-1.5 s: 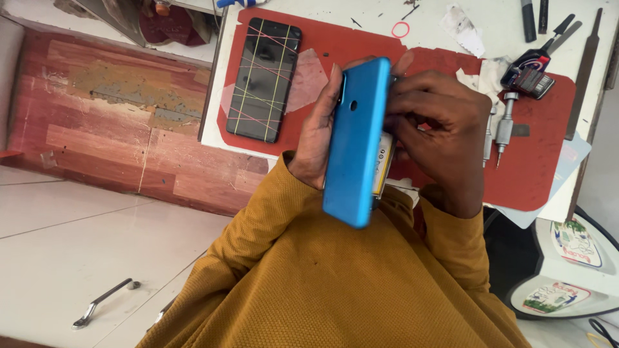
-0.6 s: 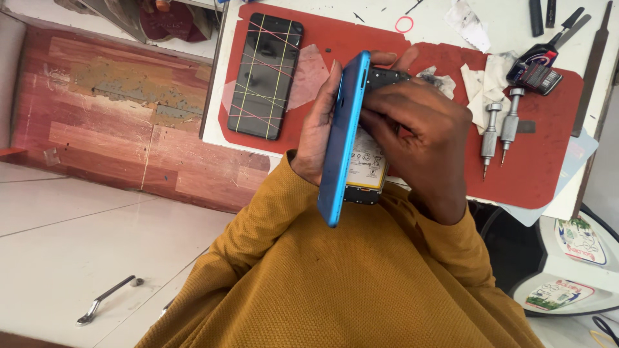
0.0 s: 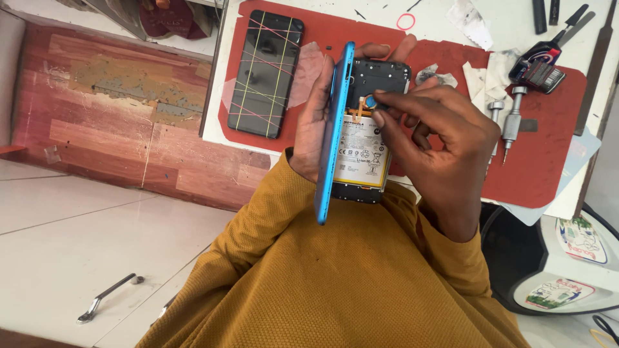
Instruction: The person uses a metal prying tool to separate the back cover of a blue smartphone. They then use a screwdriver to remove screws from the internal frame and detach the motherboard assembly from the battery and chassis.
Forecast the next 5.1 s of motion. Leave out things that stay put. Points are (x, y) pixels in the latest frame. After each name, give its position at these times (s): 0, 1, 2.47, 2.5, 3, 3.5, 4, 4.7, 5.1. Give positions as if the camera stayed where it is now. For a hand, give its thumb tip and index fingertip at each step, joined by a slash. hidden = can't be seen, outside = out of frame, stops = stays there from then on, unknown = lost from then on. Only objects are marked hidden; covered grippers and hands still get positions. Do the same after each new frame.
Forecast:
blue phone back cover: (335, 132) (321, 124) (331, 76) stops
smartphone body with exposed battery: (368, 132) (360, 120) (473, 106) (473, 106) (457, 107) (449, 107) (393, 98) (382, 103) (383, 105)
small SIM tray: hidden hidden (397, 86) (397, 86) (392, 88) (339, 91) stops
left hand: (321, 59)/(383, 57) (305, 49)/(366, 49) (392, 90)/(393, 77) (392, 91)/(393, 79) (387, 85)/(378, 81) (337, 96)/(325, 88) (340, 102)/(326, 71) (347, 110)/(334, 74) (355, 101)/(348, 69)
right hand: (378, 115)/(386, 93) (379, 157)/(377, 126) (476, 137)/(469, 124) (475, 137)/(469, 124) (459, 137)/(453, 123) (451, 136)/(443, 125) (387, 127)/(387, 133) (381, 129)/(395, 146) (413, 131)/(431, 121)

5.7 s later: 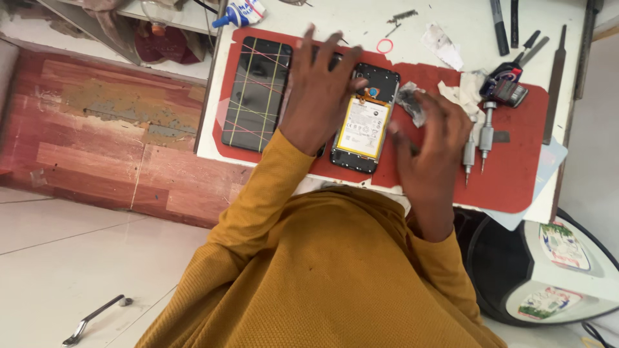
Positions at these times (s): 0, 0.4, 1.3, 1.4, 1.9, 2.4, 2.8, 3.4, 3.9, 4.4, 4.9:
silver precision screwdriver: (470, 147) (470, 147) (460, 93) (451, 68) (426, 60) (426, 75) (435, 75) (437, 71) (447, 62) (427, 69) (429, 75)
left hand: (359, 81)/(356, 52) (357, 84)/(357, 51) (373, 101)/(373, 89) (378, 105)/(373, 93) (381, 132)/(366, 104) (370, 106)/(363, 93) (369, 105)/(367, 91) (387, 112)/(385, 86) (341, 110)/(330, 102) (309, 121)/(293, 118) (353, 115)/(342, 102)
right hand: (401, 120)/(422, 102) (388, 126)/(413, 95) (460, 102)/(468, 79) (447, 75)/(454, 52) (418, 73)/(435, 17) (406, 85)/(415, 56) (428, 83)/(427, 50) (423, 80)/(441, 33) (439, 68)/(457, 21) (410, 76)/(423, 44) (445, 74)/(427, 45)

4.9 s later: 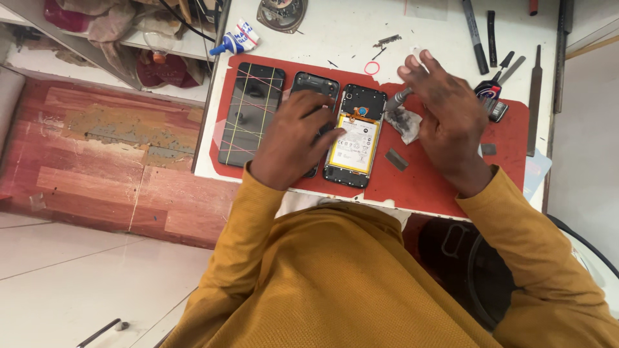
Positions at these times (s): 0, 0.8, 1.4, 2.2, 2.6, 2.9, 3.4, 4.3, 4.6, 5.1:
silver precision screwdriver: (400, 97) (404, 92) (412, 94) (372, 96) (364, 90) (370, 97) (376, 93) (395, 76) stops
left hand: (341, 133)/(330, 121) (353, 122)/(356, 104) (371, 128)/(365, 115) (303, 137)/(294, 129) (346, 136)/(342, 124) (351, 134)/(352, 117) (352, 132)/(352, 111) (350, 126)/(345, 115) (356, 121)/(351, 111) (356, 117)/(352, 110)
right hand: (423, 94)/(404, 69) (421, 93)/(414, 60) (411, 102)/(442, 57) (372, 98)/(379, 67) (376, 88)/(359, 63) (380, 92)/(369, 71) (404, 84)/(381, 60) (407, 75)/(410, 36) (401, 81)/(396, 39) (402, 75)/(430, 24)

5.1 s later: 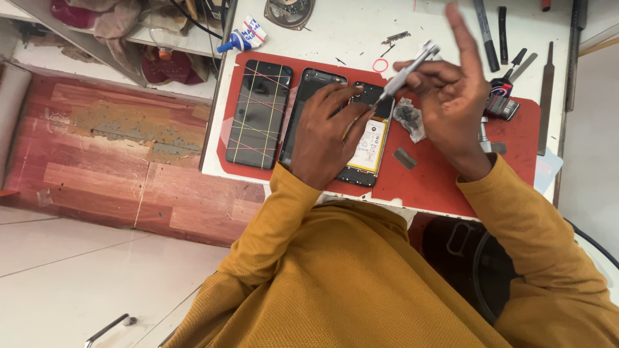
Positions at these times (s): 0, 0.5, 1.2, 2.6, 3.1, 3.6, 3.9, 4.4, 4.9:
silver precision screwdriver: (404, 74) (423, 60) (413, 66) (395, 78) (371, 70) (356, 84) (365, 79) (368, 80) (380, 62)
left hand: (367, 117)/(363, 110) (319, 136)/(301, 137) (333, 133)/(320, 127) (363, 115)/(355, 100) (320, 132)/(309, 127) (317, 126)/(307, 122) (317, 124)/(308, 121) (332, 126)/(325, 115) (329, 122)/(322, 119)
right hand: (415, 74)/(446, 23) (435, 61)/(447, 21) (409, 64)/(420, 36) (396, 83)/(424, 30) (367, 81)/(378, 29) (359, 90)/(350, 68) (375, 85)/(365, 49) (364, 92)/(370, 45) (374, 71)/(395, 25)

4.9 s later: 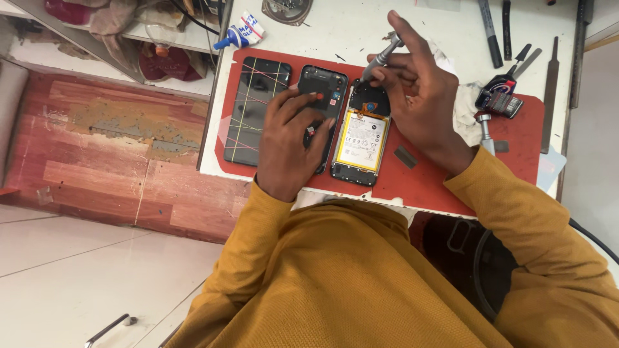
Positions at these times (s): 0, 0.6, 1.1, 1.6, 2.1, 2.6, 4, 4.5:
silver precision screwdriver: (380, 60) (364, 69) (371, 73) (384, 61) (391, 58) (375, 74) (385, 64) (382, 64)
left hand: (327, 122)/(321, 119) (325, 130)/(310, 128) (336, 111)/(327, 105) (351, 104)/(344, 94) (320, 127)/(314, 120) (329, 127)/(321, 117) (334, 126)/(328, 116) (333, 125)/(328, 114)
right hand: (374, 69)/(395, 21) (356, 79)/(361, 45) (399, 68)/(373, 29) (384, 66)/(416, 12) (397, 60)/(408, 15) (391, 77)/(368, 55) (405, 60)/(391, 33) (386, 73)/(375, 37)

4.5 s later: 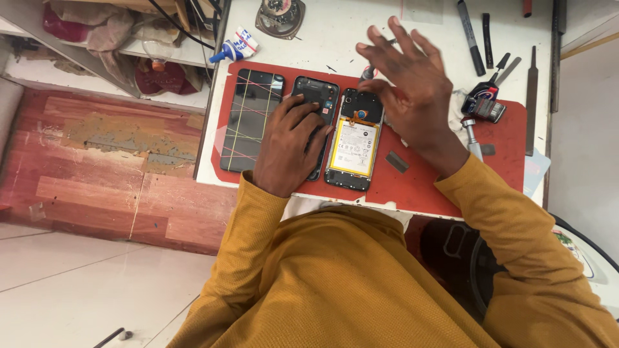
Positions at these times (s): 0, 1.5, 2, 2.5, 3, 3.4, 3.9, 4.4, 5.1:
silver precision screwdriver: (368, 72) (393, 62) (384, 79) (389, 74) (380, 76) (391, 61) (382, 65) (366, 75) (370, 78)
left hand: (325, 131)/(320, 121) (317, 138)/(306, 140) (316, 128)/(302, 134) (317, 129)/(306, 130) (354, 116)/(343, 105) (327, 129)/(315, 126) (319, 136)/(303, 139) (316, 130)/(303, 132) (308, 122)/(301, 121)
right hand: (373, 81)/(361, 48) (401, 66)/(397, 24) (408, 71)/(385, 52) (391, 74)/(388, 42) (380, 83)/(402, 32) (387, 69)/(406, 23) (383, 70)/(389, 29) (385, 73)/(363, 51) (389, 71)/(366, 52)

